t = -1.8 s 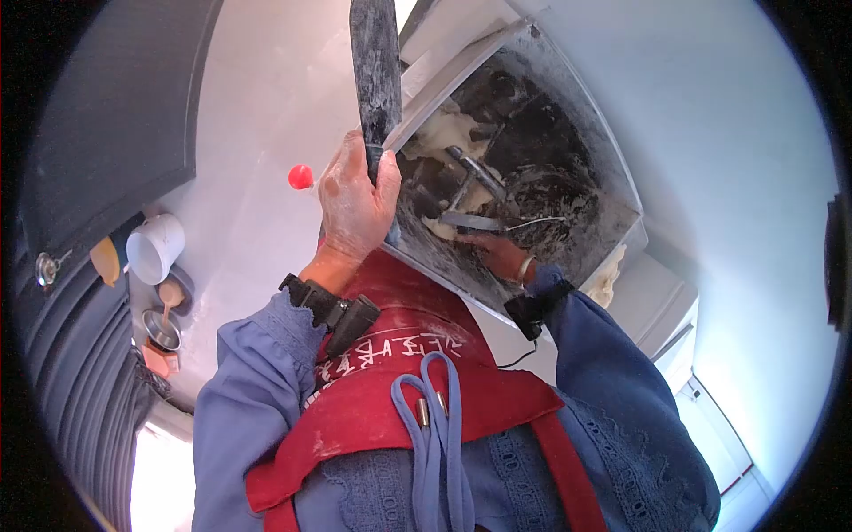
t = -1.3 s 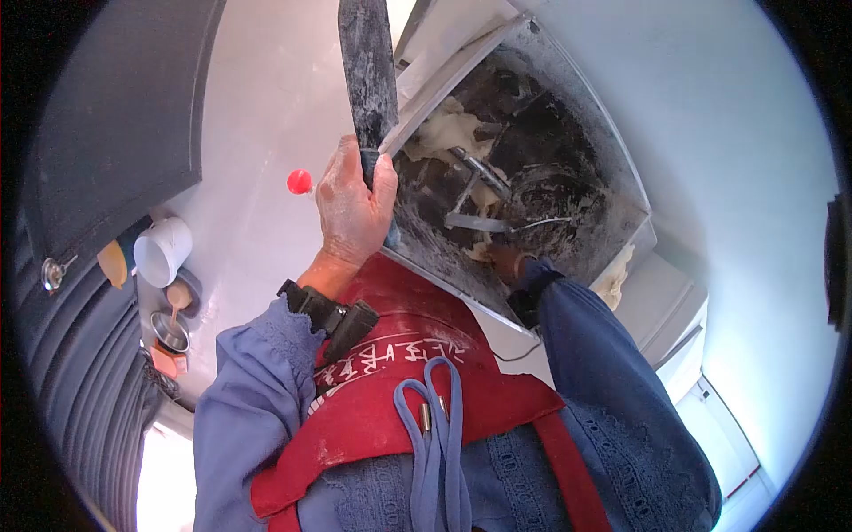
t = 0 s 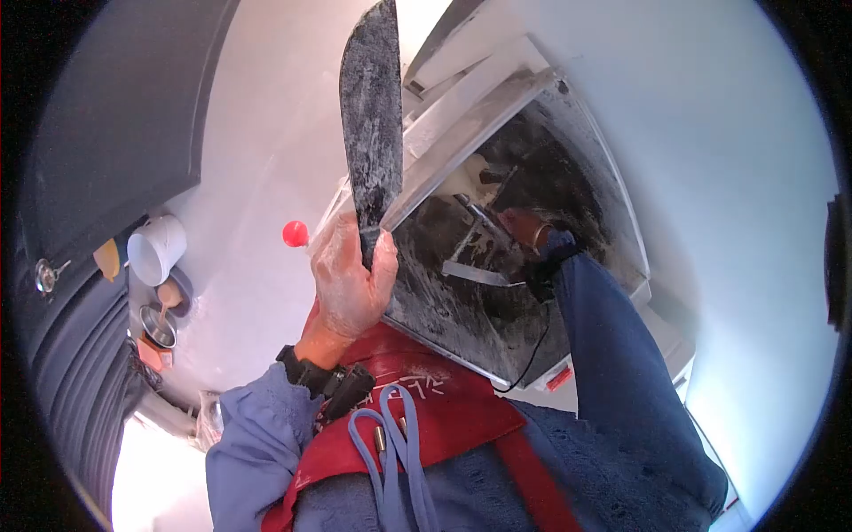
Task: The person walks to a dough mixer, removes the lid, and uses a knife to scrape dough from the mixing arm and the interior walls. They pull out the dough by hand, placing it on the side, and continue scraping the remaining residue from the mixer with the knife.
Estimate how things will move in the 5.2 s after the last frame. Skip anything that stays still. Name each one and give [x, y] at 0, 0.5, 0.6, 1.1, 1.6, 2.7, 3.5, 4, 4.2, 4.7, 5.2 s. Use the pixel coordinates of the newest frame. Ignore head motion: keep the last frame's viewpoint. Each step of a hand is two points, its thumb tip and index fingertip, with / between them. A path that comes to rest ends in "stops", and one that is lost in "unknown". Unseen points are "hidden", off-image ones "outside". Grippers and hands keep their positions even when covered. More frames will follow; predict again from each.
large dark knife: [373, 149] [371, 152] [369, 143] [358, 140] [358, 137] [362, 138] stops
large rounded lump of dough: [466, 178] [466, 178] [466, 178] [461, 176] [460, 159] [466, 163] [462, 175] [463, 165] [463, 167] stops
left hand: [382, 239]/[374, 217] [384, 237]/[371, 224] [383, 237]/[370, 221] [381, 240]/[371, 230] [384, 237]/[372, 233] [386, 237]/[371, 235] [384, 241]/[377, 233] [383, 243]/[374, 229] stops
right hand: [501, 222]/[496, 219] [515, 193]/[518, 190] [513, 196]/[514, 193] [479, 186]/[482, 177] [441, 186]/[425, 166] [475, 214]/[470, 192] [474, 155]/[467, 145] [457, 179]/[447, 166] [436, 159]/[430, 148] [512, 171]/[510, 170] [477, 193]/[478, 187]

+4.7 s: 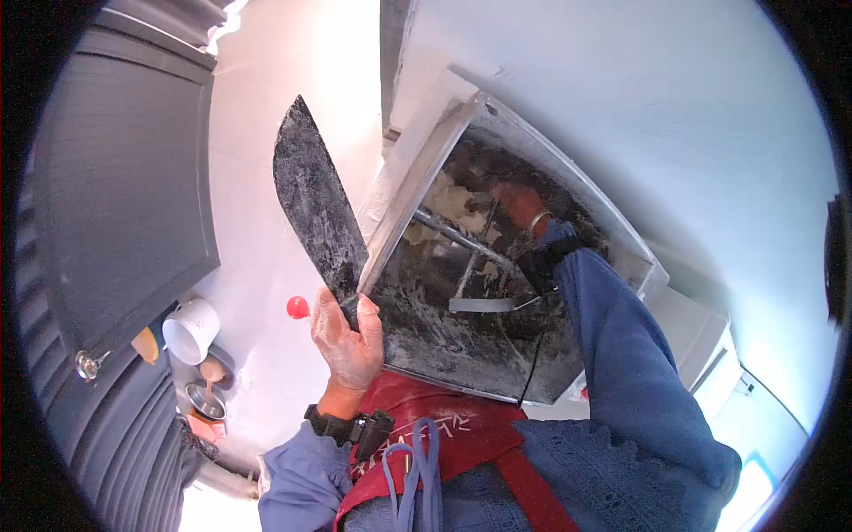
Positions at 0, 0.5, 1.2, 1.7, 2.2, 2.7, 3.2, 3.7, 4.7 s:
large dark knife: [326, 219] [326, 221] [336, 222] [332, 221] [336, 224] [326, 226] [319, 226] [309, 226] [324, 223]
large rounded lump of dough: [447, 209] [449, 209] [450, 211] [453, 212] [462, 219] [446, 207] stops
right hand: [493, 195]/[493, 194] [471, 224]/[471, 218] [449, 233]/[448, 221] [474, 209]/[473, 190] [491, 240]/[478, 224] [449, 215]/[448, 202] [424, 211]/[428, 206] [517, 240]/[519, 238] [458, 266]/[458, 247]

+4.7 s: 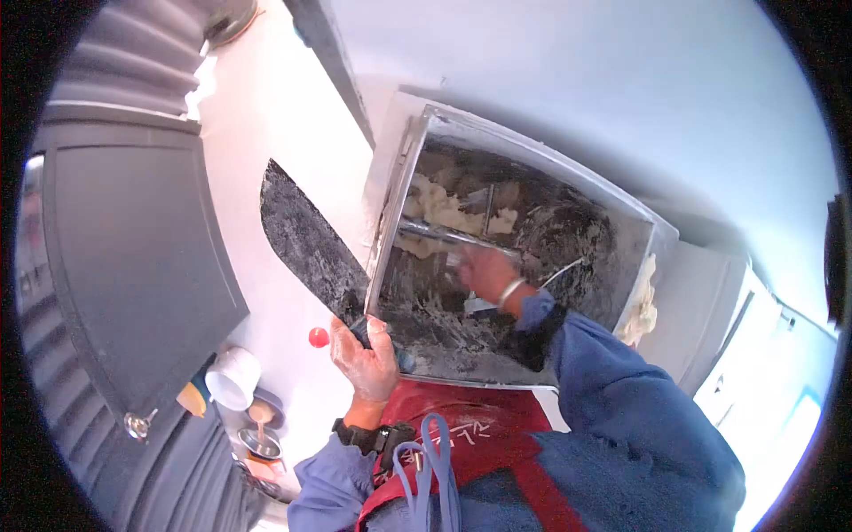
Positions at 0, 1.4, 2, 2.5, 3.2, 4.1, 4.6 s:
large rounded lump of dough: [430, 219] [430, 258] [428, 270] [426, 263] [423, 255] [437, 297] [432, 321]
left hand: [372, 324]/[361, 316] [374, 325]/[365, 316] [374, 322]/[360, 312] [369, 323]/[339, 304] [368, 330]/[336, 308] [374, 324]/[349, 310] [373, 319]/[341, 301]
right hand: [462, 270]/[459, 251] [407, 259]/[418, 241] [430, 312]/[420, 277] [414, 252]/[452, 243] [411, 250]/[427, 233] [431, 357]/[450, 313] [486, 363]/[493, 319]

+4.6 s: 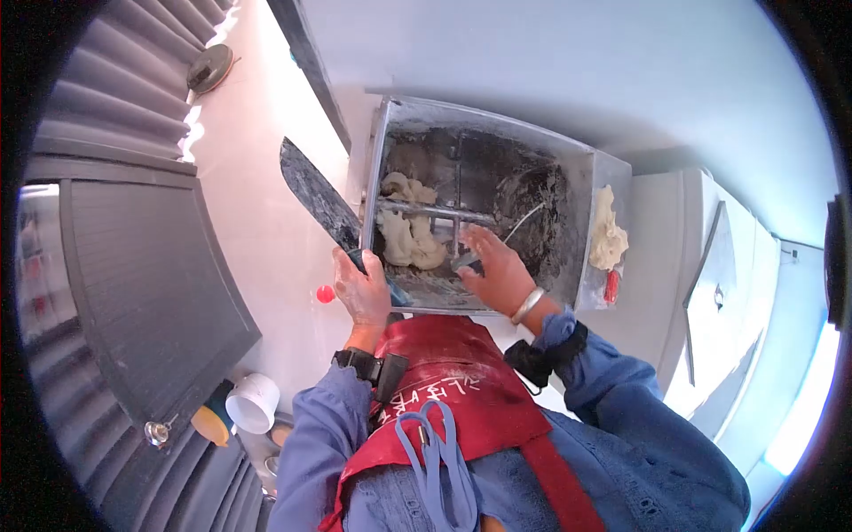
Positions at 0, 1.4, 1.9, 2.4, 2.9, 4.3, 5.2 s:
large rounded lump of dough: [411, 241] [408, 244] [414, 251] [459, 264] [747, 273] [654, 244] [613, 215]
left hand: [367, 254]/[341, 249] [364, 258]/[341, 250] [368, 256]/[358, 254] [367, 256]/[350, 250] [366, 252]/[336, 241] [368, 253]/[333, 245] [363, 252]/[334, 247]
right hand: [463, 272]/[458, 230] [406, 211]/[416, 196] [417, 254]/[419, 237] [480, 256]/[464, 243] [775, 296]/[768, 267] [677, 261]/[694, 219] [617, 195]/[628, 164]

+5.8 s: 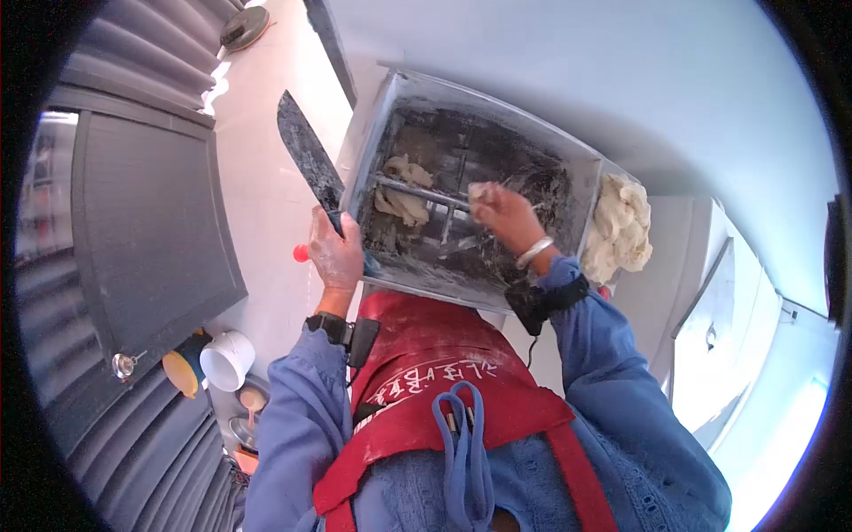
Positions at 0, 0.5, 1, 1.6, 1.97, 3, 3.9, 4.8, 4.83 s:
large dark knife: [315, 166] [315, 168] [311, 179] [305, 179] [313, 174] [310, 176] [304, 180] [315, 168] [315, 168]
ragged stretchy piece of dough: [405, 189] [405, 187] [415, 183] [403, 198] [405, 209] [406, 187] [415, 192] [416, 212] [419, 213]
left hand: [344, 216]/[324, 209] [347, 218]/[340, 221] [346, 221]/[337, 218] [344, 223]/[323, 210] [345, 221]/[342, 221] [344, 220]/[327, 211] [346, 219]/[318, 208] [345, 220]/[341, 219] [345, 220]/[341, 219]
right hand: [477, 204]/[479, 195] [389, 218]/[413, 200] [397, 189]/[416, 174] [396, 219]/[415, 205] [404, 241]/[421, 218] [384, 230]/[401, 196] [386, 216]/[397, 198] [422, 236]/[427, 213] [425, 238]/[429, 214]

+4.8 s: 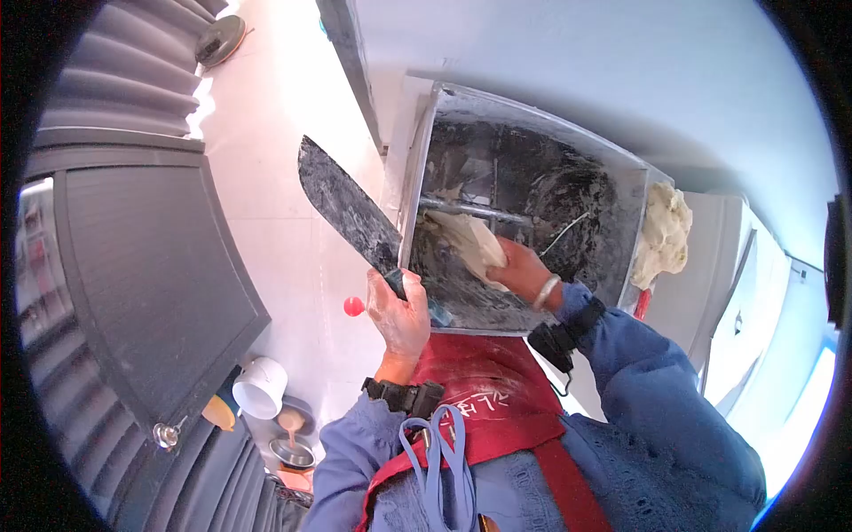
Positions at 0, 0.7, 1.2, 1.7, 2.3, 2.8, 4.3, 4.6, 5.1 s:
large dark knife: [357, 217] [360, 220] [363, 226] [362, 227] [661, 292] [685, 284] [418, 244] [378, 225] [390, 212]
ragged stretchy piece of dough: [474, 245] [714, 308] [720, 258] [699, 254] [720, 278] [719, 261] [681, 244] stops
left hand: [406, 277]/[400, 275] [407, 276]/[369, 264] [405, 274]/[362, 262] [405, 277]/[364, 265] [625, 337]/[617, 319] [658, 313]/[652, 294] [426, 304]/[410, 290] [389, 288]/[369, 267] [394, 276]/[377, 253]
right hand: [485, 273]/[482, 243] [770, 328]/[772, 286] [728, 256]/[736, 242] [696, 277]/[713, 246] [745, 283]/[727, 255] [738, 287]/[725, 260] [720, 270]/[740, 250] [533, 295]/[526, 267] [563, 309]/[563, 306]

